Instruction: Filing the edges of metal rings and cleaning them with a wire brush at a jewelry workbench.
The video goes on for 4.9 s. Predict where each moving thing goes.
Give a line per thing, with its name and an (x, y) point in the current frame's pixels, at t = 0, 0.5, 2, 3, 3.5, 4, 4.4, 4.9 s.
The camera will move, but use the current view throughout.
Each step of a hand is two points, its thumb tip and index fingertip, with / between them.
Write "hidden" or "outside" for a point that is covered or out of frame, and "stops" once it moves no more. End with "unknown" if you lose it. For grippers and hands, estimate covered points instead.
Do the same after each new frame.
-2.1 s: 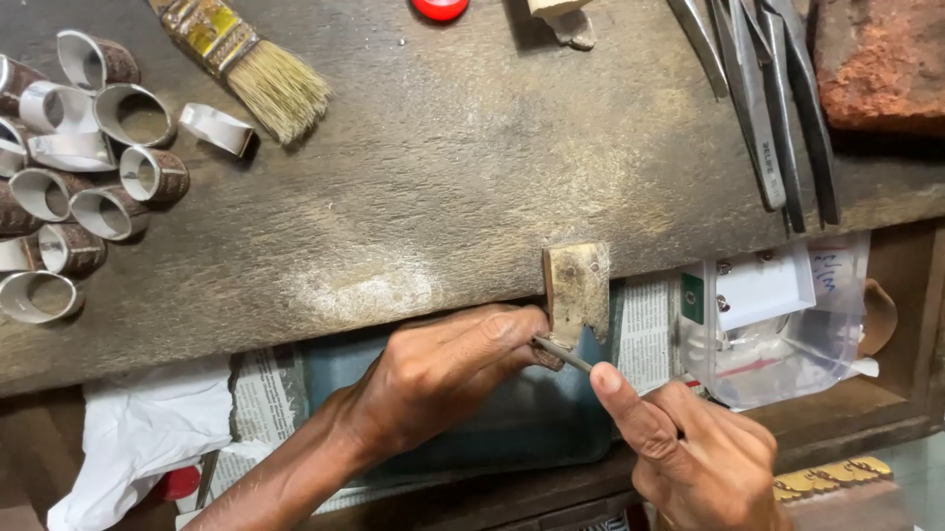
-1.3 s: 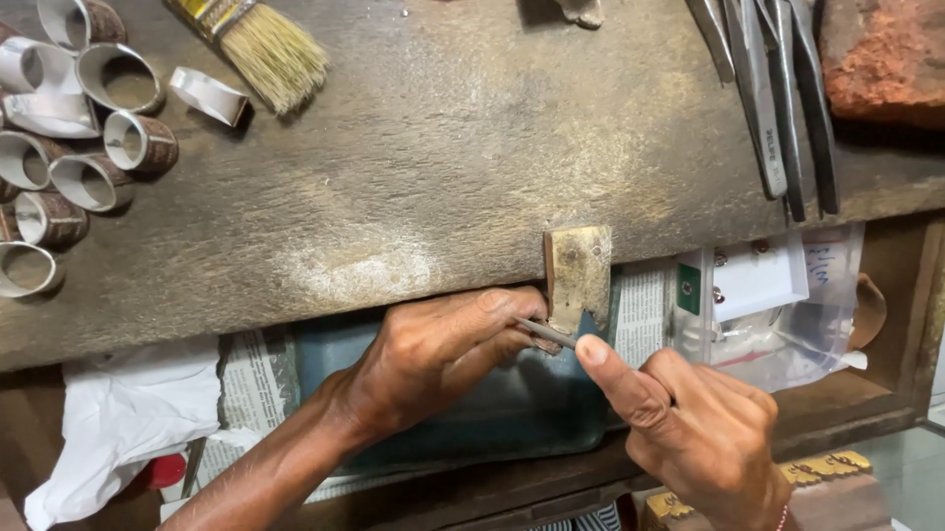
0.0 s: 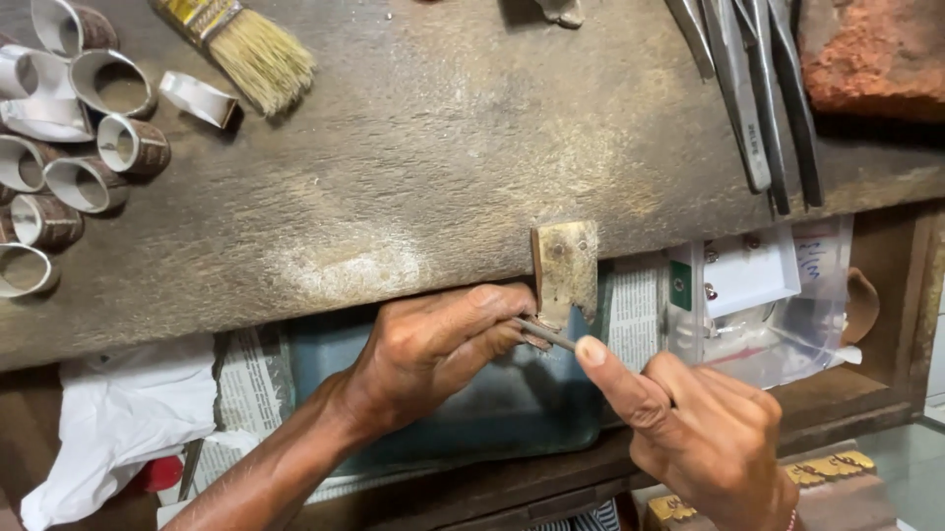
red-handled needle file: (565, 344) (557, 334) (576, 325) (580, 351) (565, 343) (554, 341) (577, 354) (563, 346)
right hand: (687, 374)/(594, 347) (673, 357)/(585, 336) (653, 369)/(609, 333) (685, 376)/(607, 358) (673, 376)/(590, 354) (672, 372)/(576, 349) (685, 383)/(597, 358) (657, 376)/(587, 351)

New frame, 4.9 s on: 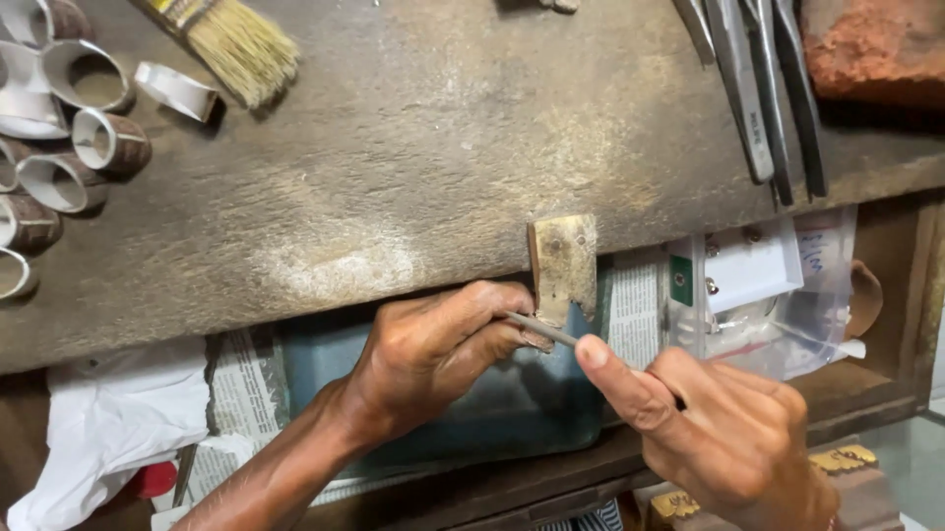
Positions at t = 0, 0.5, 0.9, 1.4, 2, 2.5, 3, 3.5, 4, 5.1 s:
patterned metal ring: (537, 338) (539, 337) (539, 338) (540, 334) (540, 336) (541, 334) (544, 337) (542, 335) (545, 334) (586, 381)
red-handled needle file: (564, 339) (558, 332) (578, 345) (567, 333) (578, 341) (593, 351) (565, 332) (586, 351) (569, 334) (623, 341)
left hand: (527, 337)/(526, 311) (524, 334)/(531, 316) (522, 331)/(529, 309) (527, 331)/(527, 310) (530, 335)/(529, 316) (535, 340)/(531, 314) (528, 340)/(529, 309) (528, 337)/(529, 316) (533, 338)/(533, 309) (585, 398)/(591, 363)
right hand: (661, 368)/(589, 344) (668, 352)/(582, 338) (684, 363)/(604, 349) (665, 364)/(593, 340) (674, 374)/(602, 350) (678, 387)/(624, 364) (656, 365)/(583, 340) (669, 385)/(609, 361) (659, 374)/(592, 343) (620, 373)/(614, 350)

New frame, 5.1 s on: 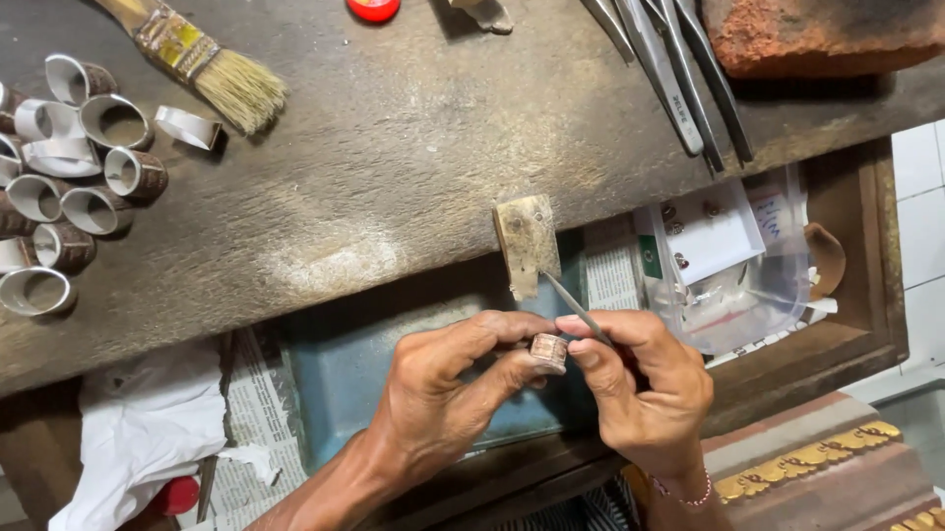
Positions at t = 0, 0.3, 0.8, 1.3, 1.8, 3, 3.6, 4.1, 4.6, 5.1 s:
patterned metal ring: (549, 351) (546, 352) (556, 348) (556, 347) (557, 342) (544, 333) (536, 334) (523, 320) (520, 313) (517, 314)
red-handled needle file: (582, 314) (586, 317) (599, 319) (597, 327) (592, 326) (572, 327) (559, 323) (571, 311) (550, 302) (538, 299)
left hand: (545, 363)/(549, 332) (542, 362)/(546, 315) (547, 373)/(559, 325) (542, 363)/(566, 327) (542, 359)/(568, 327) (536, 358)/(542, 320) (537, 358)/(524, 323) (528, 339)/(509, 312) (528, 334)/(505, 303) (519, 335)/(501, 298)
right hand: (582, 343)/(576, 323) (577, 354)/(575, 339) (579, 356)/(587, 353) (577, 360)/(587, 355) (576, 358)/(585, 348) (569, 350)/(574, 338) (565, 347)/(570, 330) (588, 343)/(586, 314) (581, 343)/(583, 300) (581, 331)/(562, 302)

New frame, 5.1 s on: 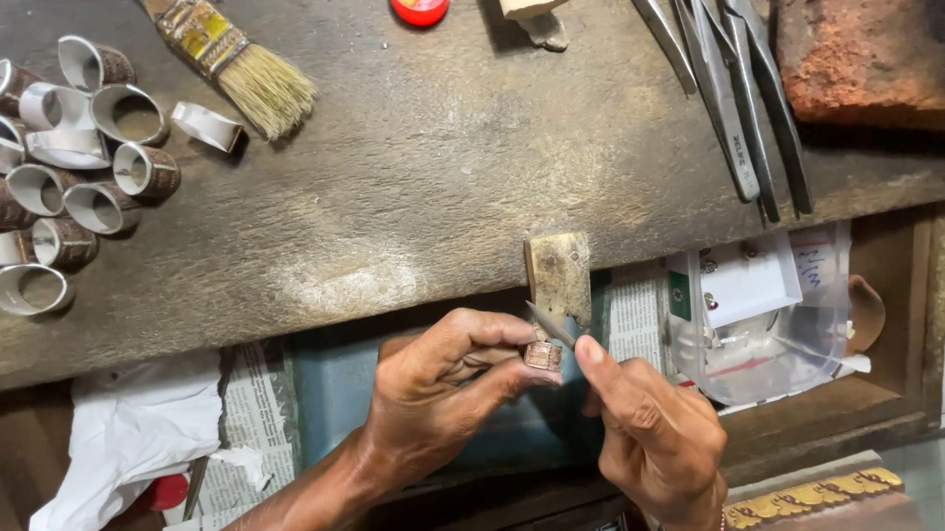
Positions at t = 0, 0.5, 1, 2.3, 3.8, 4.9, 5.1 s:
red-handled needle file: (565, 338) (554, 347) (551, 352) (541, 354) (558, 358) (558, 360) (536, 341)
left hand: (544, 378)/(528, 337) (535, 369)/(530, 351) (523, 361)/(535, 351) (527, 356)/(532, 345) (529, 356)/(538, 355) (528, 356)/(536, 334) (531, 356)/(547, 336)
right hand: (607, 378)/(592, 346) (608, 382)/(580, 355) (628, 382)/(580, 361) (647, 384)/(571, 361) (662, 386)/(596, 364) (665, 394)/(597, 366) (640, 373)/(573, 344)

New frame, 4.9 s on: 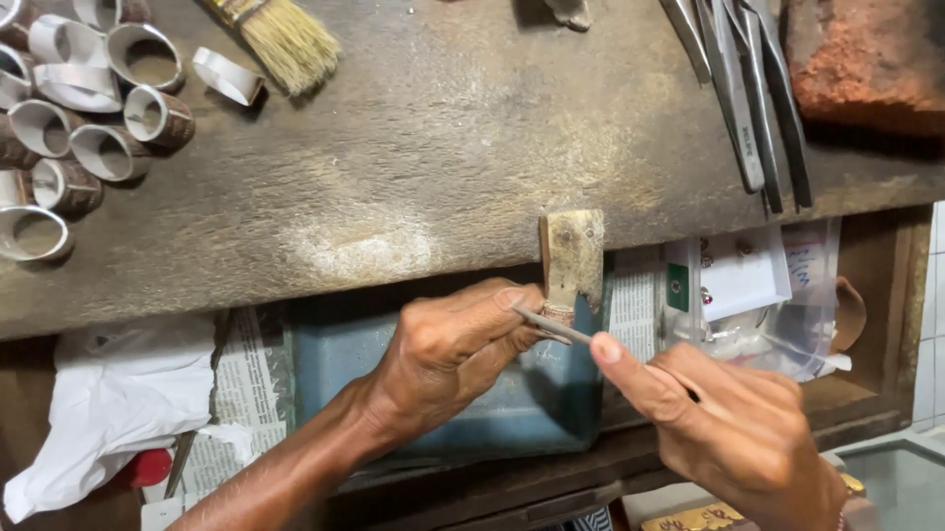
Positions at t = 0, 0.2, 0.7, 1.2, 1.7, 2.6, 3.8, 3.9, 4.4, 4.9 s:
patterned metal ring: (555, 322) (556, 320) (558, 317) (555, 326) (556, 317) (556, 319) (508, 326) (510, 327) (619, 310) (571, 339)
red-handled needle file: (573, 335) (550, 316) (578, 329) (559, 313) (612, 315) (619, 263) (618, 153) stops
left hand: (542, 331)/(550, 310) (544, 332)/(560, 313) (544, 333)/(551, 322) (546, 332)/(566, 311) (552, 330)/(556, 321) (551, 333)/(546, 328) (482, 328)/(537, 365) (481, 328)/(552, 356) (522, 389)/(548, 383) (509, 372)/(563, 334)
right hand: (675, 372)/(612, 342) (651, 352)/(588, 320) (676, 349)/(610, 334) (653, 347)/(591, 320) (692, 339)/(651, 331) (683, 305)/(662, 272) (504, 367)/(521, 355) (512, 378)/(522, 358) (624, 330)/(643, 327) (566, 367)/(586, 361)

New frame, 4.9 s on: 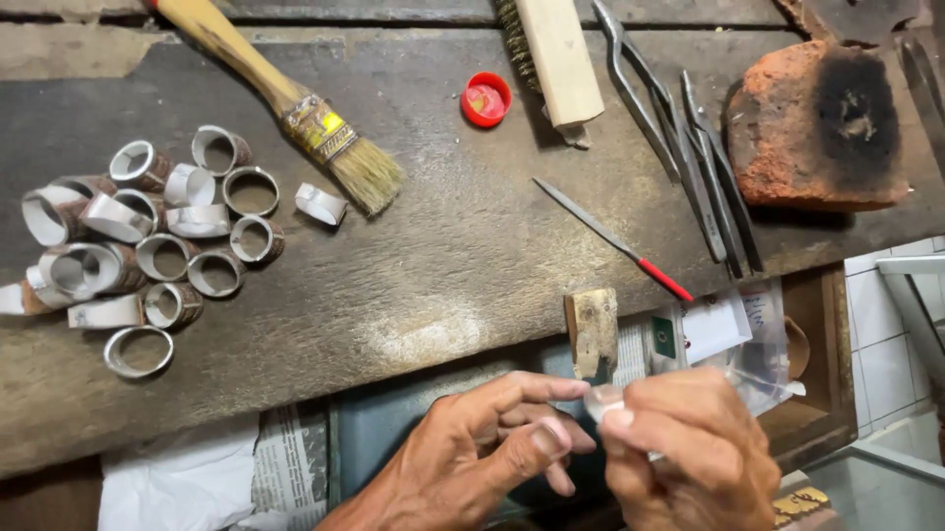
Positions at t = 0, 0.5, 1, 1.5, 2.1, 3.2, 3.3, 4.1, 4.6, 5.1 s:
patterned metal ring: (604, 403) (559, 439) (532, 434) (524, 412) (511, 419) hidden hidden (527, 454) (520, 434) (526, 457)
brass wire brush with pale wooden block handle: (554, 47) (554, 47) (522, 19) (676, 122) (694, 249) (524, 496) (563, 453) (630, 419) (647, 403) (524, 522)
left hand: (557, 435)/(585, 396) (560, 449)/(571, 439) (536, 430)/(569, 415) (521, 442)/(557, 384) (536, 452)/(537, 386) (518, 489)/(541, 419) (526, 486)/(545, 418) (535, 484)/(537, 414) (528, 464)/(527, 418) (526, 459)/(546, 448)
right hand: (603, 426)/(619, 420) (626, 280)/(624, 238) (540, 69)/outside (752, 163)/(686, 89) (729, 279)/(677, 212) (598, 501)/(554, 469) (615, 461)/(597, 418) (626, 466)/(644, 400) (685, 428)/(627, 378) (585, 516)/(544, 495)

